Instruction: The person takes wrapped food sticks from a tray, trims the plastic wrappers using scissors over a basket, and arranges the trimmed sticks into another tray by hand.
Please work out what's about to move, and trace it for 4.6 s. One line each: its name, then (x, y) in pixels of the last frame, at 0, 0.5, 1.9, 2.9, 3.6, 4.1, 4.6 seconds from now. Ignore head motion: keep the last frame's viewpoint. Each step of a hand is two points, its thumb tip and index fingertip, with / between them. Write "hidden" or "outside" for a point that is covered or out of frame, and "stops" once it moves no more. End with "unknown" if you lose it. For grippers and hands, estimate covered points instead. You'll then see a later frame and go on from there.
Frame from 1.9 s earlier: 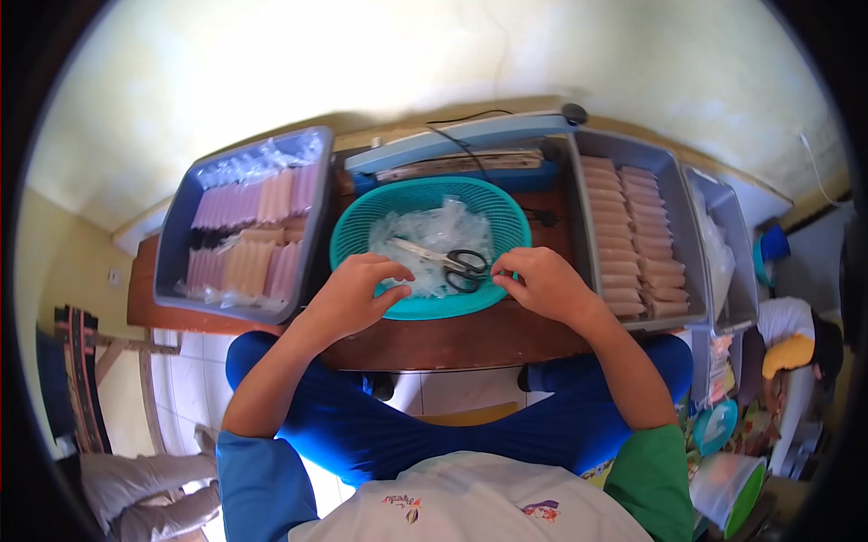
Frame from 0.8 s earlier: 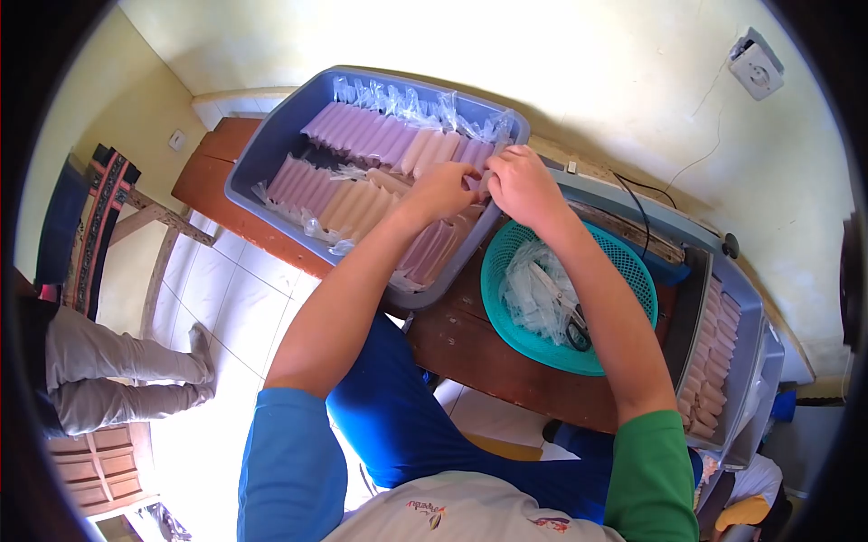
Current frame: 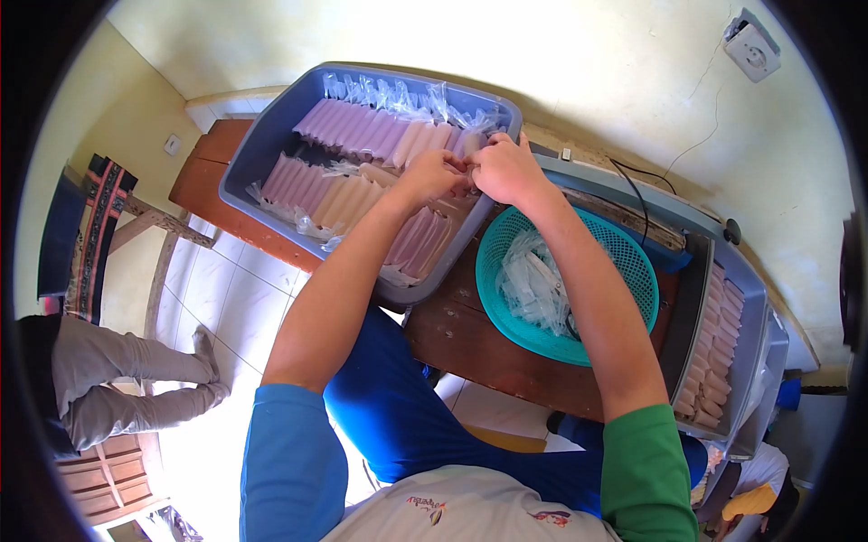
wrapped pinkish-brown food stick: (471, 152) (476, 177) (569, 259) (559, 323) (533, 336) (528, 348) (520, 353)
left hand: (467, 184)/(463, 175) (456, 188)/(461, 176) (587, 287)/(590, 261) (584, 309)/(582, 303) (584, 306)/(587, 315) (582, 317)/(579, 334) (582, 329)/(573, 344)
right hand: (477, 173)/(471, 168) (467, 191)/(467, 171) (586, 312)/(588, 284) (596, 299)/(589, 297) (584, 310)/(574, 300) (582, 314)/(578, 311) (584, 300)/(581, 299)

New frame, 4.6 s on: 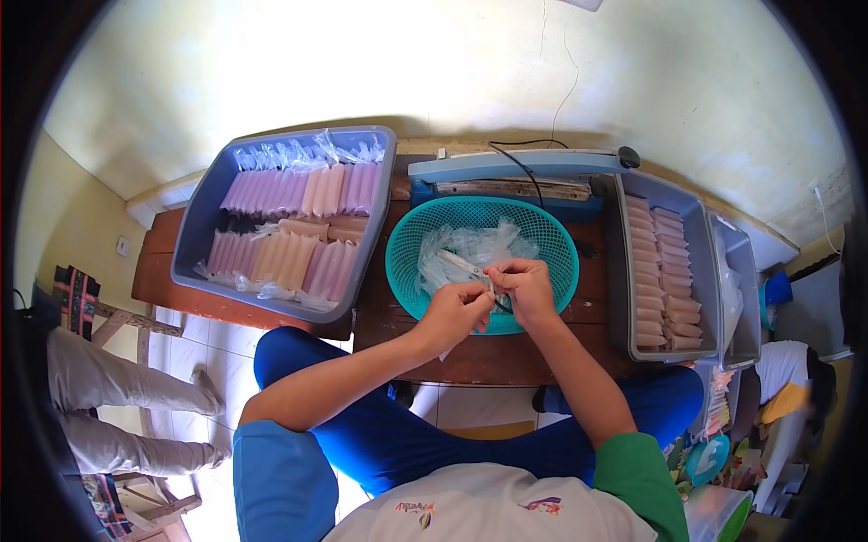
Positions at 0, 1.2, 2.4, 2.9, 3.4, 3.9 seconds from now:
black-handled scissors: (472, 271) (472, 271) (472, 271) (494, 281) (512, 294) (542, 289)
wrapped pinkish-brown food stick: (452, 339) (460, 337) (448, 319) (448, 295) (440, 276) (446, 253)
left hand: (491, 297)/(490, 313) (485, 283)/(488, 299) (476, 270)/(482, 287) (460, 257)/(477, 265) (463, 247)/(463, 251) (462, 255)/(455, 243)
right hand: (489, 272)/(486, 272) (483, 266)/(479, 272) (506, 245)/(497, 257) (511, 290)/(506, 278) (531, 308)/(512, 271) (564, 319)/(542, 286)

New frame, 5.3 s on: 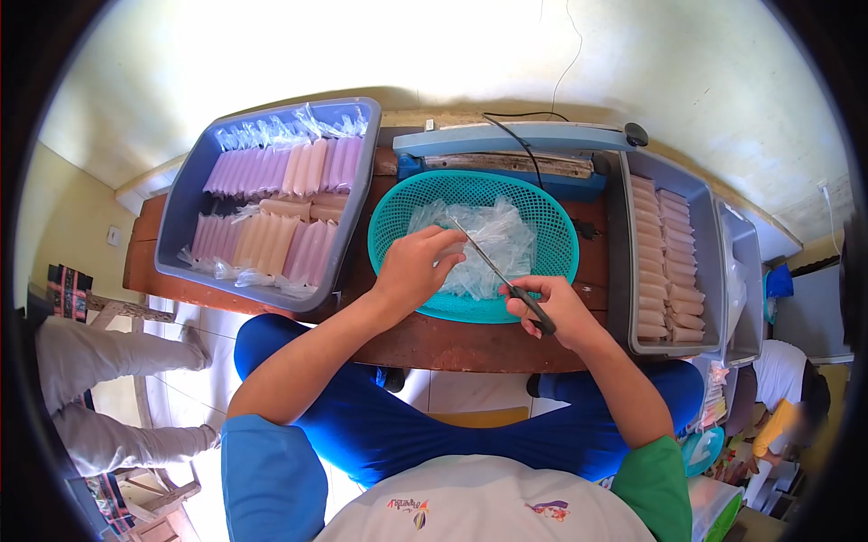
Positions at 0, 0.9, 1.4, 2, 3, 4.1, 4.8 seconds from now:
black-handled scissors: (509, 285) (517, 277) (485, 265) (514, 261) stops
wrapped pinkish-brown food stick: (442, 255) (445, 247) (448, 238) (546, 260) (696, 273) stops
left hand: (462, 258)/(463, 240) (462, 255)/(445, 231) (463, 246)/(452, 224) (565, 239)/(551, 218) (682, 274)/(685, 261) (672, 279)/(685, 273) (670, 282)/(681, 276)
right hand: (504, 307)/(500, 293) (509, 293)/(509, 286) (499, 282)/(499, 268) (589, 246)/(581, 224) (708, 265)/(703, 262) (706, 282)/(699, 277) (701, 280)/(697, 278)

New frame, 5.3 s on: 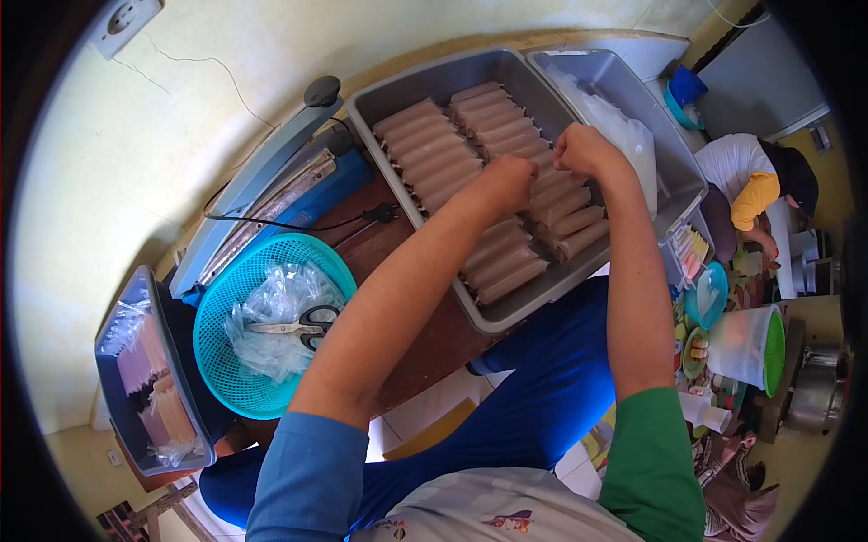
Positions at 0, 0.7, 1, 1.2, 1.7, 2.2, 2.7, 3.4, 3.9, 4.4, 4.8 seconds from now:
wrapped pinkish-brown food stick: (545, 165) (556, 173) (556, 173) (556, 173) (556, 173) (556, 173) (556, 173) (556, 173) (558, 175) (561, 178) (557, 182)
left hand: (524, 202)/(532, 178) (554, 229)/(557, 223) (556, 236)/(561, 235) (554, 233)/(562, 234) (552, 234)/(564, 234) (553, 215)/(564, 214) (547, 203)/(559, 196) (543, 204)/(563, 198) (536, 210)/(559, 197) (544, 205)/(565, 190) (539, 207)/(552, 181)
right hand: (561, 162)/(564, 162) (586, 196)/(589, 192) (584, 193)/(583, 190) (585, 198)/(575, 197) (582, 201)/(575, 197) (584, 203)/(578, 199) (580, 203)/(576, 199) (581, 204)/(583, 199) (586, 195)/(563, 168) (582, 194)/(550, 173) (583, 195)/(554, 176)

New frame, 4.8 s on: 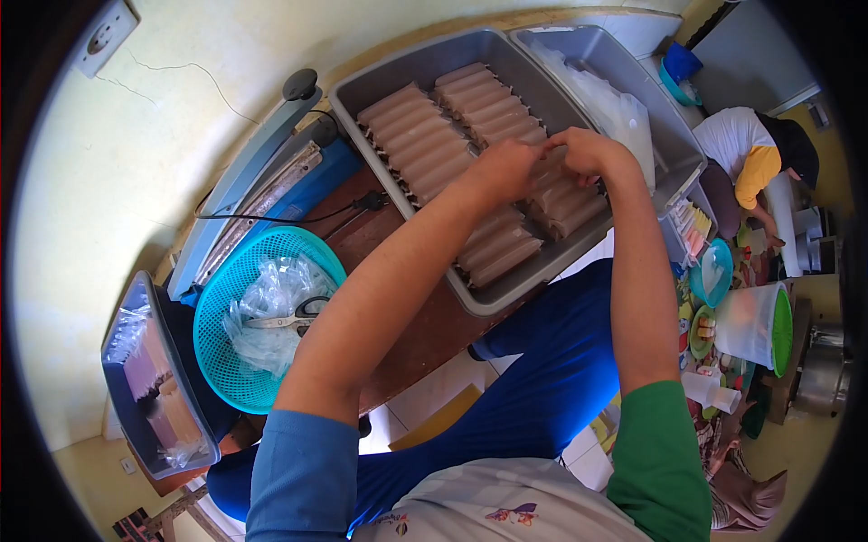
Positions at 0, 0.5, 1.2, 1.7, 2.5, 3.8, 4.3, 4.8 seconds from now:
wrapped pinkish-brown food stick: (547, 159) (547, 160) (542, 156) (517, 171) hidden hidden hidden hidden
wrapped pinkish-brown food stick: hidden hidden hidden hidden (160, 411) (156, 418) (183, 404) (252, 391)
left hand: (531, 184)/(542, 158) (537, 178)/(540, 156) (522, 162)/(516, 153) (311, 326)/(307, 305) (167, 439)/(162, 432) (165, 420)/(154, 412) (161, 412)/(165, 397) (221, 368)/(237, 360)
right hand: (575, 171)/(545, 153) (574, 170)/(545, 147) (559, 164)/(541, 134) (404, 260)/(396, 238) (177, 415)/(174, 413) (161, 416)/(148, 419) (191, 417)/(185, 397) (239, 370)/(231, 349)

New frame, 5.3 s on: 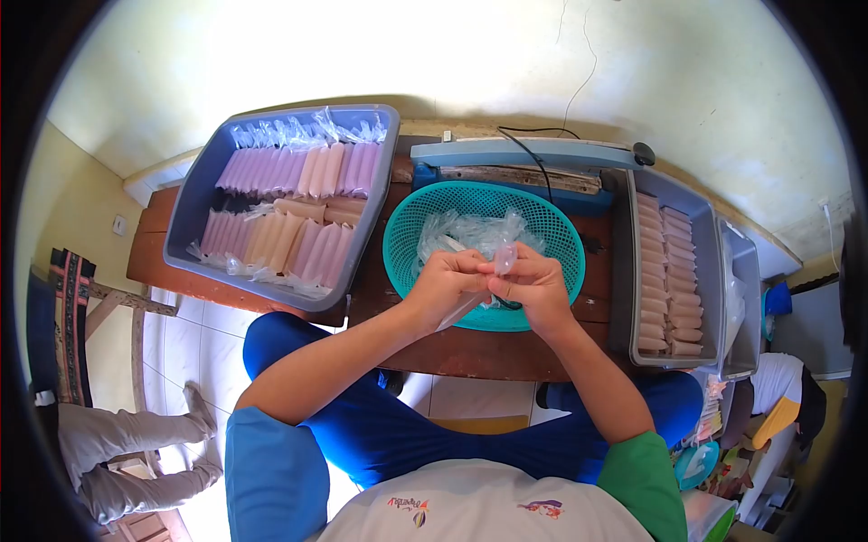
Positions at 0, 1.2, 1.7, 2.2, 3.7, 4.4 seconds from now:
black-handled scissors: (505, 302) (505, 302) (505, 302) (505, 302) (535, 292) (525, 291)
wrapped pinkish-brown food stick: (467, 304) (499, 287) (501, 292) (498, 286) (446, 252) (460, 247)
left hand: (491, 278)/(500, 278) (504, 293)/(500, 300) (505, 299)/(502, 304) (501, 287)/(501, 297) (470, 241)/(460, 228) (479, 261)/(468, 237)
right hand: (487, 284)/(484, 266) (507, 240)/(506, 241) (509, 236)/(503, 239) (534, 215)/(519, 230) (541, 319)/(538, 292) (522, 315)/(518, 294)

